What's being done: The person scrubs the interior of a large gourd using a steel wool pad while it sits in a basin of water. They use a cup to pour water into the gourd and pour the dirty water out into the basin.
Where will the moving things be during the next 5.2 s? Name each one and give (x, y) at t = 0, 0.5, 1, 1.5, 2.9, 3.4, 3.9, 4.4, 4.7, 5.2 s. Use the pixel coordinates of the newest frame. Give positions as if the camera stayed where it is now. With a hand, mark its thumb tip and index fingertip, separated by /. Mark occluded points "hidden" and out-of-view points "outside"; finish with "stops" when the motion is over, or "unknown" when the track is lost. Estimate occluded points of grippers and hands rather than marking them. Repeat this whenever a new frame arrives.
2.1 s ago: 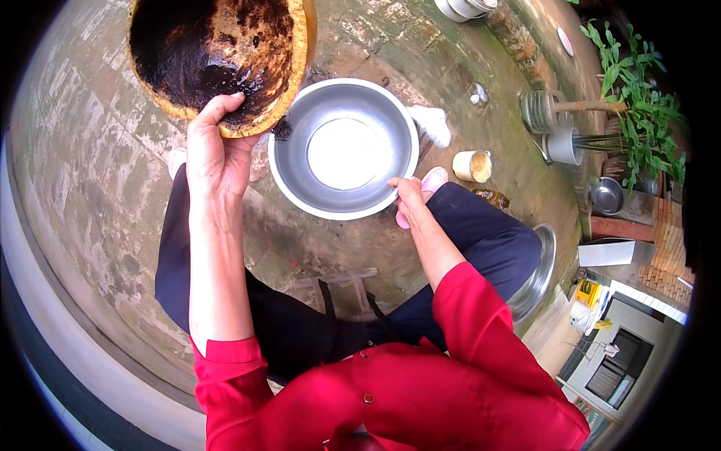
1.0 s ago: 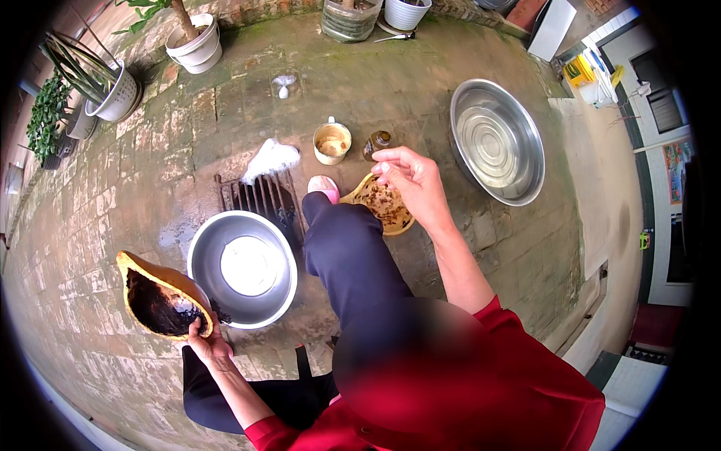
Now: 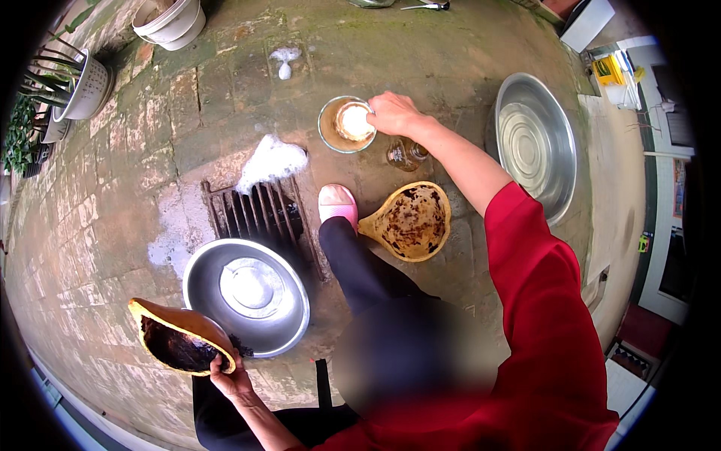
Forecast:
yellow gourd half with dark interior: (184, 341) (184, 326) (185, 323) (204, 320) (255, 289) (254, 293) (255, 293) (257, 292) (259, 294) (244, 297)
cream enamel mug: (347, 124) (552, 137) (532, 186) (519, 173) (241, 338) (250, 333) (236, 359) (205, 397) (203, 395) (455, 267)
steel wool pad: (241, 348) (243, 338) (243, 341) (261, 335) hidden hidden hidden hidden hidden hidden
left hand: (217, 356)/(217, 349) (219, 346)/(220, 337) (220, 345)/(222, 338) (238, 343)/(235, 330) (270, 318)/(270, 310) (271, 320)/(272, 312) (273, 319)/(276, 312) (275, 319)/(278, 312) (276, 320)/(279, 314) (268, 324)/(269, 319)
right hand: (374, 117)/(381, 118) (559, 148)/(559, 159) (528, 185)/(528, 183) (532, 177)/(531, 180) (258, 297)/(277, 298) (262, 298)/(279, 282) (246, 326)/(257, 302) (235, 361)/(225, 356) (242, 367)/(232, 363) (564, 321)/(575, 314)

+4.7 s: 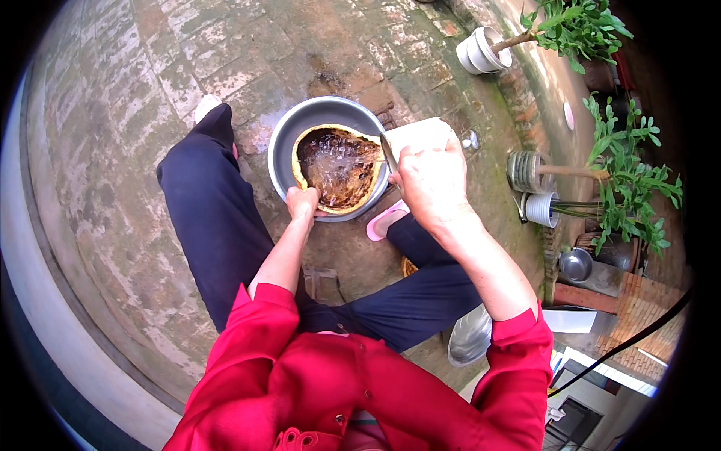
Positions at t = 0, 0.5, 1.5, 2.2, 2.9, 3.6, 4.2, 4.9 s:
yellow gourd half with dark interior: (337, 168) (321, 155) (309, 144) (314, 149) (324, 163) (325, 162) (320, 174) (331, 176)
cream enamel mug: (415, 144) (543, 230) (378, 305) hidden hidden hidden (379, 279) (379, 279)
steel wool pad: hidden hidden hidden hidden hidden (330, 217) (352, 173) hidden
left hand: (315, 191)/(313, 192) (301, 185)/(300, 184) (293, 178)/(289, 175) (297, 179)/(294, 181) (306, 188)/(306, 185) (304, 186)/(300, 181) (298, 191)/(296, 184) (305, 198)/(301, 195)
right hand: (398, 175)/(417, 167) (562, 259)/(557, 273) (374, 312)/(370, 309) (473, 284)/(470, 280) (340, 211)/(336, 205) (333, 201)/(329, 199) (356, 182)/(356, 167) (329, 203)/(334, 194)

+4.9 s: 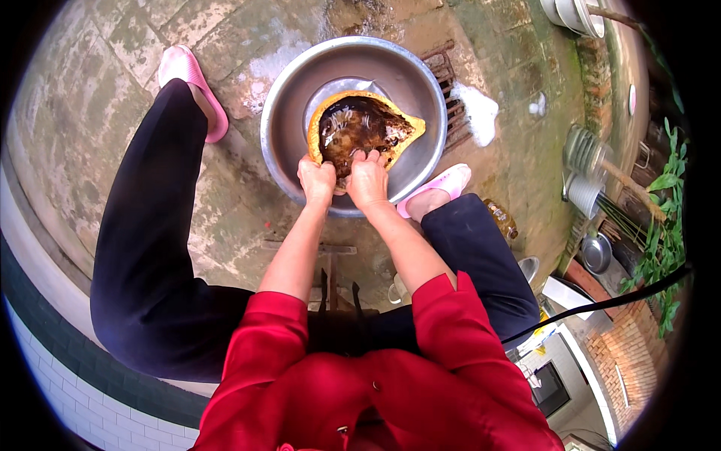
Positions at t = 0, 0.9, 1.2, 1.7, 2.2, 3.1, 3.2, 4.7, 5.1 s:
steel wool pad: hidden (364, 175) (363, 172) hidden hidden (337, 160) (340, 169) (360, 159) (361, 160)
left hand: (323, 163)/(319, 157) (325, 165)/(320, 155) (324, 164)/(319, 154) (327, 167)/(322, 157) (330, 165)/(327, 154) (325, 164)/(322, 155) (325, 165)/(323, 155) (338, 133)/(334, 114) (342, 131)/(340, 129)
right hand: (355, 172)/(361, 159) (367, 183)/(363, 177) (367, 183)/(366, 175) (379, 166)/(380, 161) (375, 159)/(375, 153) (336, 172)/(335, 163) (344, 173)/(339, 165) (354, 165)/(368, 154) (353, 169)/(367, 157)

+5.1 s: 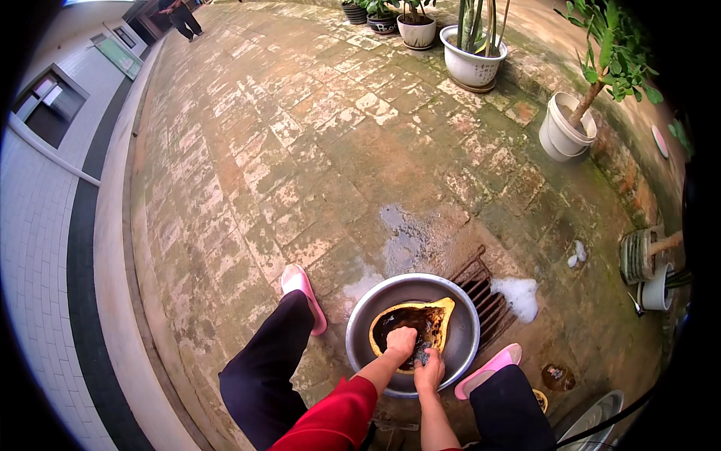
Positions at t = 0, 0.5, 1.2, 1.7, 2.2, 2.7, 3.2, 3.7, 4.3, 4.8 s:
steel wool pad: (421, 355) (420, 353) (424, 349) (425, 351) (430, 342) (414, 340) (396, 355) (397, 363) (430, 348) (459, 332)
left hand: (409, 335)/(408, 334) (407, 336)/(406, 332) (391, 330)/(394, 319) (375, 328)/(372, 326) (378, 341)/(381, 337) (382, 347)/(384, 340) (382, 347)/(382, 342) (384, 351)/(383, 345) (392, 341)/(392, 333) (386, 329)/(392, 324)
right hand: (416, 363)/(426, 353) (416, 361)/(426, 350) (418, 360)/(428, 349) (417, 360)/(426, 349) (425, 346)/(436, 338) (414, 346)/(422, 337) (399, 362)/(400, 350) (402, 367)/(404, 358) (432, 354)/(439, 339) (467, 345)/(480, 331)

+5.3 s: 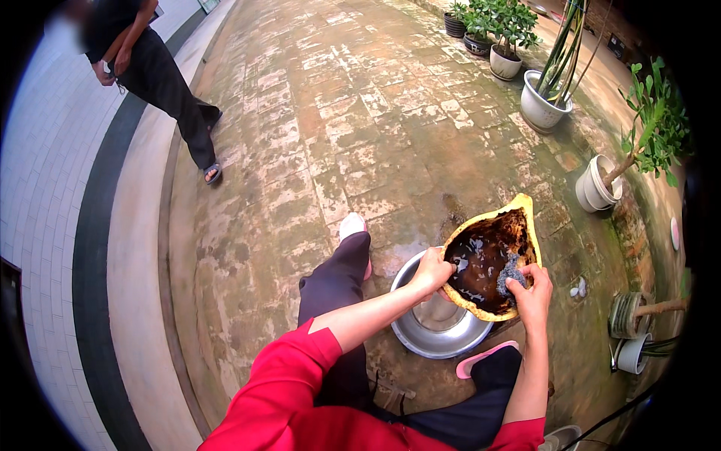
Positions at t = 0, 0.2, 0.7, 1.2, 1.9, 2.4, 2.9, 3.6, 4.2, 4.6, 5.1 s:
yellow gourd half with dark interior: (491, 260) (495, 263) (497, 262) (496, 264) (495, 269) (495, 256) (487, 257) (482, 286) (451, 301) (441, 314) (437, 316)
steel wool pad: (511, 274) (513, 274) (517, 269) (527, 265) (529, 270) (528, 260) (519, 263) (529, 265) (504, 280) (441, 320) (433, 311)
left hand: (457, 265)/(461, 265) (464, 268)/(466, 265) (465, 266)/(466, 263) (465, 268)/(464, 270) (465, 280)/(471, 275) (458, 275)/(463, 267) (453, 279)/(458, 272) (442, 299)/(452, 292) (417, 312)/(424, 306) (412, 319)/(418, 314) (410, 322)/(415, 317)
right hand: (511, 282)/(522, 275) (514, 281)/(525, 275) (518, 277)/(527, 270) (518, 277)/(526, 269) (520, 276)/(529, 269) (523, 270)/(534, 261) (518, 271)/(529, 264) (527, 271)/(539, 264) (503, 291)/(514, 281) (440, 322)/(449, 318) (431, 315)/(442, 310)

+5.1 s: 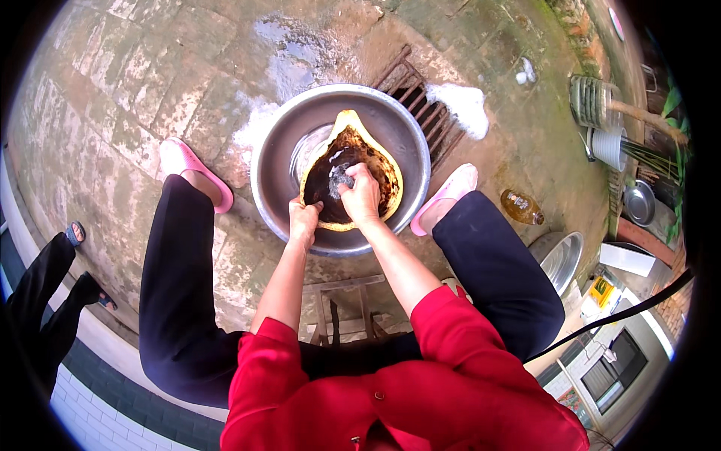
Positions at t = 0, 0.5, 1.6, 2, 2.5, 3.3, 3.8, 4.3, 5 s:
yellow gourd half with dark interior: (350, 176) (356, 174) (360, 172) (359, 173) (357, 175) (368, 179) stops
steel wool pad: (340, 179) (340, 138) (319, 177) (347, 139) (352, 178) (348, 128) (357, 166) (342, 174) (348, 157)
left hand: (323, 205)/(324, 193) (321, 197)/(319, 188) (316, 196)/(313, 179) (316, 196)/(311, 182) (316, 197)/(308, 182) (322, 180)/(321, 166) stops
right hand: (341, 184)/(351, 171) (339, 146)/(340, 130) (326, 175)/(322, 164) (344, 151)/(345, 138) (358, 185)/(353, 171) (349, 148)/(352, 133) (362, 174)/(362, 159) (351, 178)/(352, 165) (356, 165)/(352, 150)

